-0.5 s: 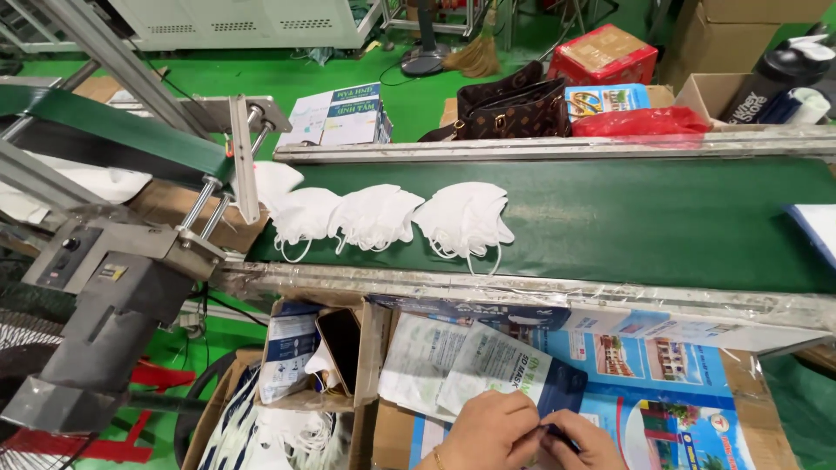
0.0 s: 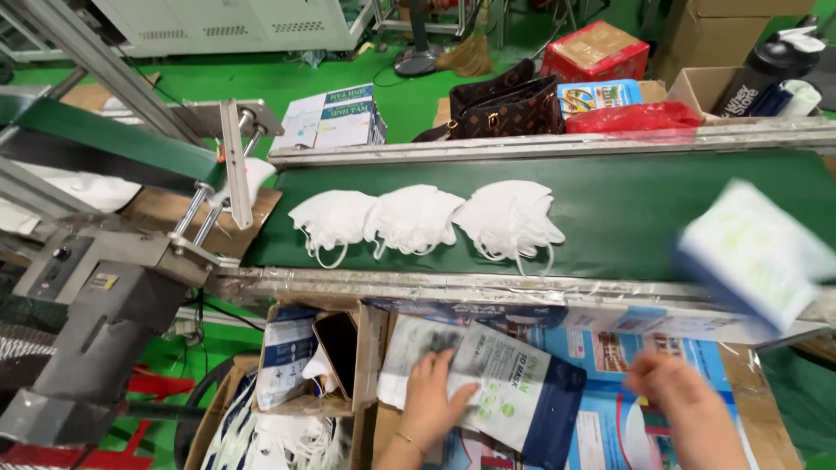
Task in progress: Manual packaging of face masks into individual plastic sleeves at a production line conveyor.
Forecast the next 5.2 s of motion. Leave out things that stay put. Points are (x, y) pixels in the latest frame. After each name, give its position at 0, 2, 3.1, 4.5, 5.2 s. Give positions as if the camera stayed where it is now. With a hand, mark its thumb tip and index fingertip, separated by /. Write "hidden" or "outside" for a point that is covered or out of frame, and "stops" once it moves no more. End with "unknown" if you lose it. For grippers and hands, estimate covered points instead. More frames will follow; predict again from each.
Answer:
stack of white face masks: (509, 219) (509, 219) (607, 235) (620, 386) (583, 383)
white and navy plastic sleeve: (421, 359) (466, 367) (479, 369) (456, 356) (451, 353)
left hand: (472, 380)/(451, 344) (430, 367)/(430, 359) (562, 254)/(569, 235) (506, 383)/(495, 356) (500, 360)/(492, 348)

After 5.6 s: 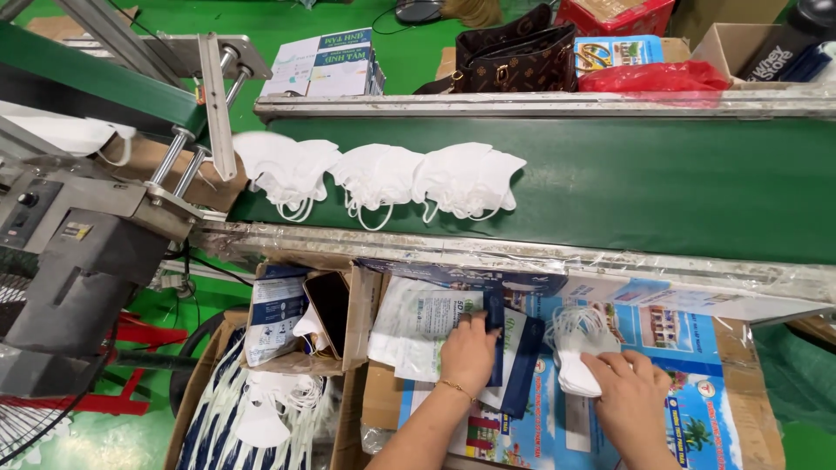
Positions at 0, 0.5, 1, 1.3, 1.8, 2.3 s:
stack of white face masks: (581, 355) (550, 361) (551, 381) (548, 384) (536, 397) hidden
white and navy plastic sleeve: (444, 320) (479, 328) (496, 346) (489, 364) (497, 392) (512, 365)
left hand: (490, 333)/(483, 315) (518, 363)/(507, 358) (523, 350)/(510, 312) (532, 363)/(531, 331) (532, 362)/(526, 358) (512, 338)/(508, 335)
right hand: (593, 389)/(582, 353) (545, 362)/(548, 344) (545, 394)/(534, 375) (544, 401)/(536, 374) (536, 421)/(525, 387) (548, 406)/(551, 385)

